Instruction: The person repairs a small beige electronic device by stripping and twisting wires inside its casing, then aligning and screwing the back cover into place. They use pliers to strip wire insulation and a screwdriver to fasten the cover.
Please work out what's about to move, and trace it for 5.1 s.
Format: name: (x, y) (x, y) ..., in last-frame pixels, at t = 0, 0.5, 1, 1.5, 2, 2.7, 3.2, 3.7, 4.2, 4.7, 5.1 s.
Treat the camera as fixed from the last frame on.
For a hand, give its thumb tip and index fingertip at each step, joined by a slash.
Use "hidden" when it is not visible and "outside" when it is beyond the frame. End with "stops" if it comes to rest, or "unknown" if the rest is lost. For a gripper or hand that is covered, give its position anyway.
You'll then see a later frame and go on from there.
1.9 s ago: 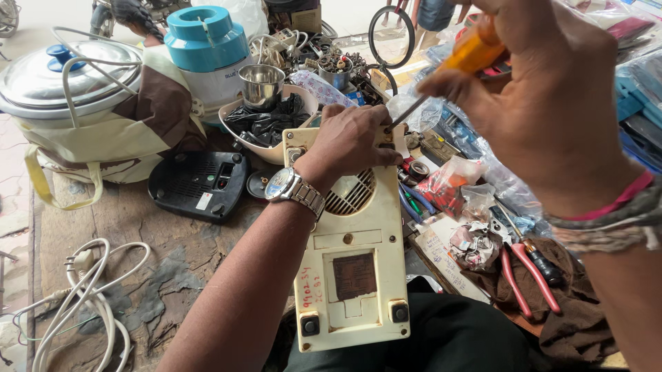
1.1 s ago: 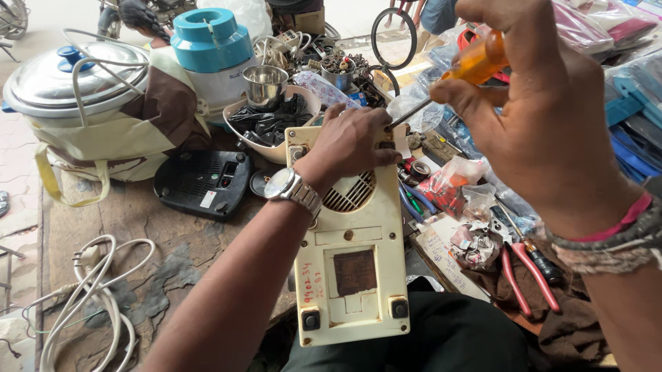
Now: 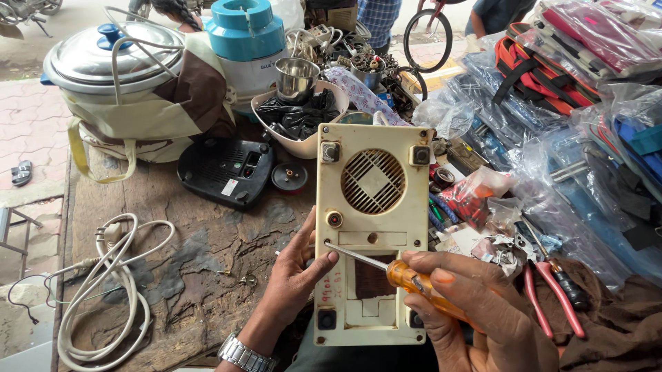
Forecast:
orange-handled screwdriver: (412, 280) (423, 257) (422, 256) (411, 261) (359, 283) (366, 277) (358, 296) (363, 283) (353, 284) (333, 287) (329, 317)
left hand: (335, 255)/(316, 210) (330, 250)/(316, 212) (329, 249)/(315, 211) (329, 250)/(315, 212) (329, 249)/(313, 208) (333, 246)/(315, 205) (332, 249)/(315, 205) (331, 246)/(313, 205) (330, 247)/(314, 205) (330, 249)/(310, 206) (325, 245)/(309, 202)
right hand: (416, 296)/(447, 269) (432, 271)/(466, 234) (432, 272)/(467, 228) (411, 280)/(439, 244) (340, 342)/(330, 292) (344, 334)/(341, 282) (360, 338)/(332, 314) (362, 325)/(333, 294) (350, 320)/(319, 294) (357, 332)/(342, 293) (348, 337)/(330, 292)

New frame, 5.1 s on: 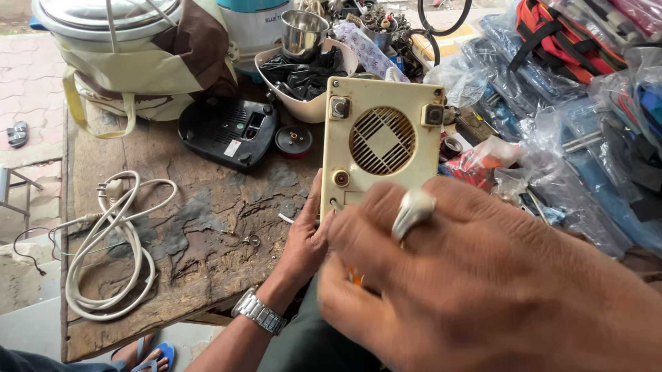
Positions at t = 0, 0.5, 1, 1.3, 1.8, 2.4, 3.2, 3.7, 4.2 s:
orange-handled screwdriver: (354, 271) (385, 225) (368, 215) (366, 220) (377, 227) (454, 40) (412, 20) (371, 13) (382, 19)
left hand: (338, 211)/(322, 168) (346, 212)/(324, 170) (346, 211)/(324, 169) (346, 211)/(323, 169) (346, 212)/(326, 171) (355, 107)/(350, 62) (359, 109)/(355, 77) stops
right hand: (373, 291)/(354, 247) (394, 275)/(383, 221) (385, 253)/(388, 204) (386, 274)/(376, 218) (392, 269)/(368, 224) (445, 48)/outside (395, 34)/outside (344, 43)/outside (348, 42)/outside

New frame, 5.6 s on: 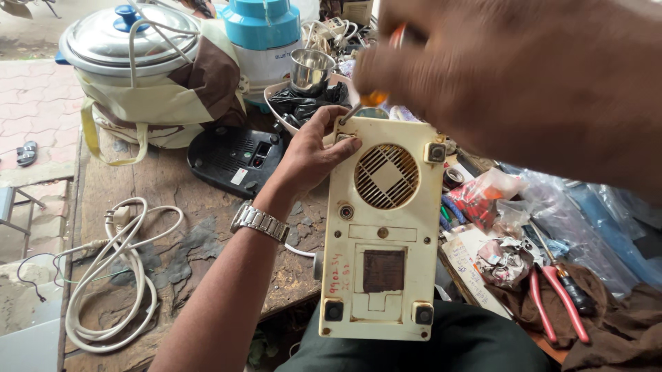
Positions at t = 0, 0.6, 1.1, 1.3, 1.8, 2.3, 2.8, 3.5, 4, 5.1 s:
orange-handled screwdriver: (376, 95) (397, 91) (407, 90) (417, 81) (397, 80) (417, 72) (421, 69) (399, 75) (399, 73) (371, 98)
right hand: (397, 107)/(385, 63) (399, 83)/(409, 55) (409, 73)/(403, 56) (429, 85)/(429, 60) (389, 92)/(388, 60) (423, 84)/(413, 36) (431, 77)/(437, 46) (413, 113)/(389, 75) (416, 114)/(389, 70) (400, 109)/(377, 73)

